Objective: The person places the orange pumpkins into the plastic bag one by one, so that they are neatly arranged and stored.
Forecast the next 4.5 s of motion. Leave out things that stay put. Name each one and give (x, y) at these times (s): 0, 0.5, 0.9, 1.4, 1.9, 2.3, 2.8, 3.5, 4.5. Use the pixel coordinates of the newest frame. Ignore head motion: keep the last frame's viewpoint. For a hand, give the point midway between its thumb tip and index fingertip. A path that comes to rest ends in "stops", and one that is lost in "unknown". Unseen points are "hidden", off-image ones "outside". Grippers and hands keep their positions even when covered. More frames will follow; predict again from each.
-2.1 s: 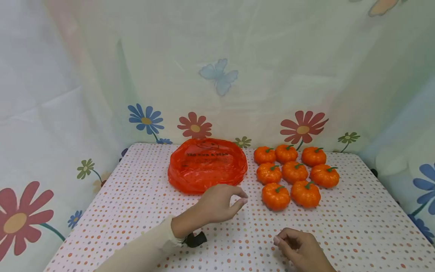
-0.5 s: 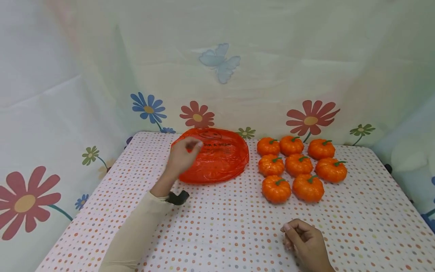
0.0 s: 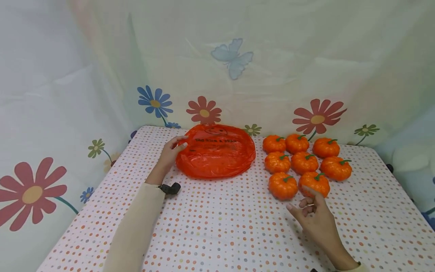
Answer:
small orange pumpkin: (283, 186) (283, 186) (283, 185) (267, 164) (228, 142) (210, 137) (205, 140) stops
right hand: (305, 196) (296, 185) (296, 184) (278, 166) (241, 142) (222, 135) (216, 138) (214, 138) (264, 154)

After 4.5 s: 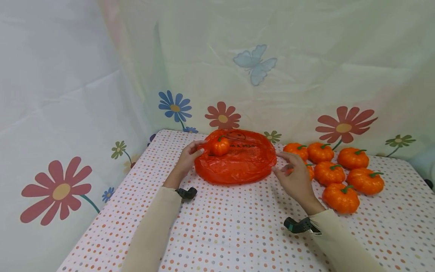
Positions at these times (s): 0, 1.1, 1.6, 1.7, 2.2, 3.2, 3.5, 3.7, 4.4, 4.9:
small orange pumpkin: (307, 172) (307, 172) (296, 170) (296, 171) (294, 167) (284, 157) (271, 148) (259, 142) (240, 142) (236, 143)
right hand: (285, 161) (311, 168) (309, 170) (309, 171) (308, 168) (298, 157) (283, 148) (270, 141) (252, 142) (249, 144)

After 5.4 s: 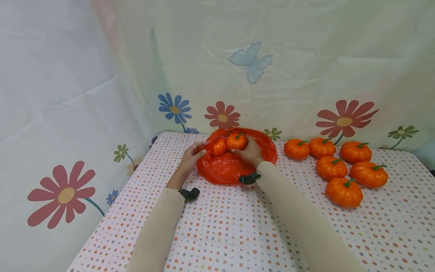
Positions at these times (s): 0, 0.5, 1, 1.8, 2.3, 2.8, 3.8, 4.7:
small orange pumpkin: (344, 193) (344, 193) (344, 193) (344, 193) (343, 191) (343, 191) (303, 162) (258, 138)
right hand: (249, 142) (264, 145) (317, 172) (368, 186) (361, 189) (359, 189) (314, 160) (271, 136)

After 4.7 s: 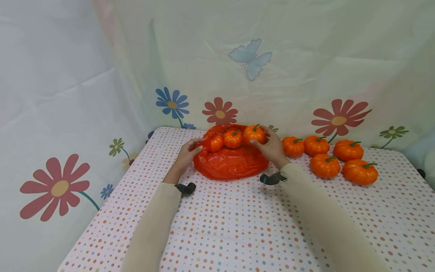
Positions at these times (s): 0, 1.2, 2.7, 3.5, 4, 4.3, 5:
right hand: (267, 133) (264, 138) (301, 141) (305, 145) (306, 144) unknown

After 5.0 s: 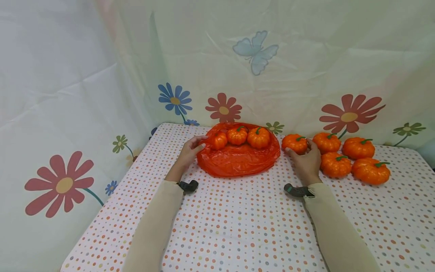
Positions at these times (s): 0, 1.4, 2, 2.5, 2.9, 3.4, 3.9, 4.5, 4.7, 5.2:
small orange pumpkin: (295, 144) (295, 138) (285, 136) (259, 138) (236, 145) (222, 154) (218, 155) (215, 154) stops
right hand: (309, 143) (311, 136) (297, 134) (271, 137) (248, 145) (233, 154) (228, 155) (225, 154) (224, 154) (240, 145)

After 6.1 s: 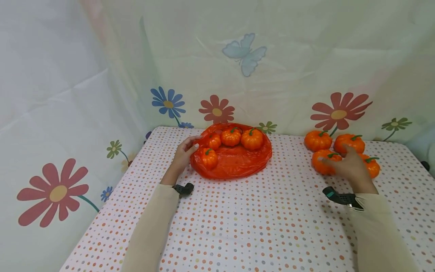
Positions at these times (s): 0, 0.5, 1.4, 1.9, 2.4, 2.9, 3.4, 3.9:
small orange pumpkin: (325, 162) (323, 158) (319, 148) (313, 144) (280, 145) (240, 148) (231, 152) (230, 153)
right hand: (345, 151) (336, 155) (331, 145) (321, 140) (289, 142) (249, 146) (241, 149) (239, 151)

